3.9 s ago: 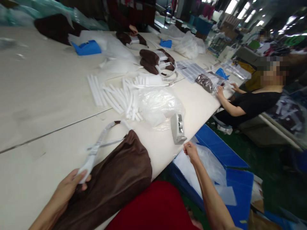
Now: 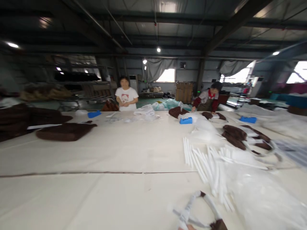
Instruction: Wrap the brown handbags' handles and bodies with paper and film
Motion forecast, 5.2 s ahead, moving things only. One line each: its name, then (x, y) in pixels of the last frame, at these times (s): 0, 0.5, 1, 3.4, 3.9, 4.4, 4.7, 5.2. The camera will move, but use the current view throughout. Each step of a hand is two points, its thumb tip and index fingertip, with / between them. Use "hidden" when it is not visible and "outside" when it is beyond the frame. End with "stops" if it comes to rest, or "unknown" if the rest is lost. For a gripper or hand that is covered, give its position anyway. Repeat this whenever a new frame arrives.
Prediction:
brown handbag: hidden (209, 227) outside (161, 220) (161, 220) (161, 220) (161, 220) (172, 223)

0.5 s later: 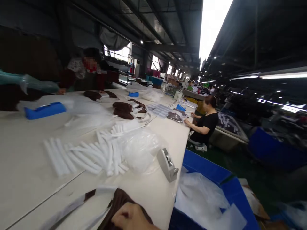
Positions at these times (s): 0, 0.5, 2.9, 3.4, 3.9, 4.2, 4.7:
brown handbag: (118, 211) outside outside outside outside outside outside
translucent white wrapping sheet: hidden hidden (203, 193) (201, 196) (206, 196) (185, 202) outside
right hand: (114, 223)/(112, 226) outside/(144, 217) (195, 210)/(194, 208) (190, 201)/(190, 204) (203, 186)/(205, 189) (191, 201)/(192, 201) outside

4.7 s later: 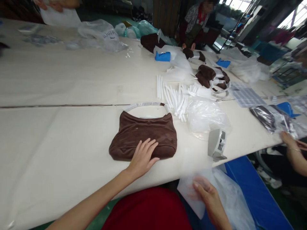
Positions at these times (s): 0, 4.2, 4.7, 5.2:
brown handbag: (144, 136) (145, 165) (144, 148) (128, 123)
translucent white wrapping sheet: (194, 190) (150, 110) (153, 127) (157, 144)
left hand: (159, 158)/(161, 149) (152, 100)/(154, 101) (136, 146)/(141, 144) (131, 104)/(126, 103)

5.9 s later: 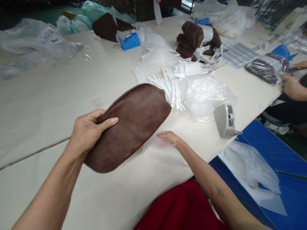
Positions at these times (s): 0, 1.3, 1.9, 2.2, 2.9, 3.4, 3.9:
brown handbag: (130, 128) (154, 144) (153, 146) (152, 138) (154, 143) (153, 145) (155, 145)
translucent white wrapping sheet: (158, 150) (145, 112) (145, 114) stops
left hand: (119, 121)/(113, 121) (136, 113)/(133, 112) (128, 112)/(125, 110) (144, 158)/(141, 147) (148, 160)/(148, 155) (132, 164)/(137, 166) (131, 167)/(135, 171)
right hand: (156, 138)/(159, 139) (176, 123)/(177, 123) (176, 129)/(178, 129) (179, 154)/(171, 140) (170, 146)/(171, 145) (180, 145)/(176, 143) (184, 144)/(174, 146)

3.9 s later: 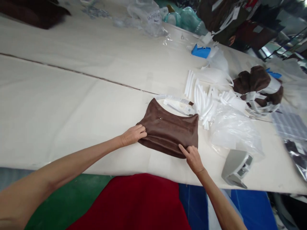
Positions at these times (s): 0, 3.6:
brown handbag: (169, 132) (167, 124)
right hand: (188, 151)/(179, 146) (208, 186)/(203, 184)

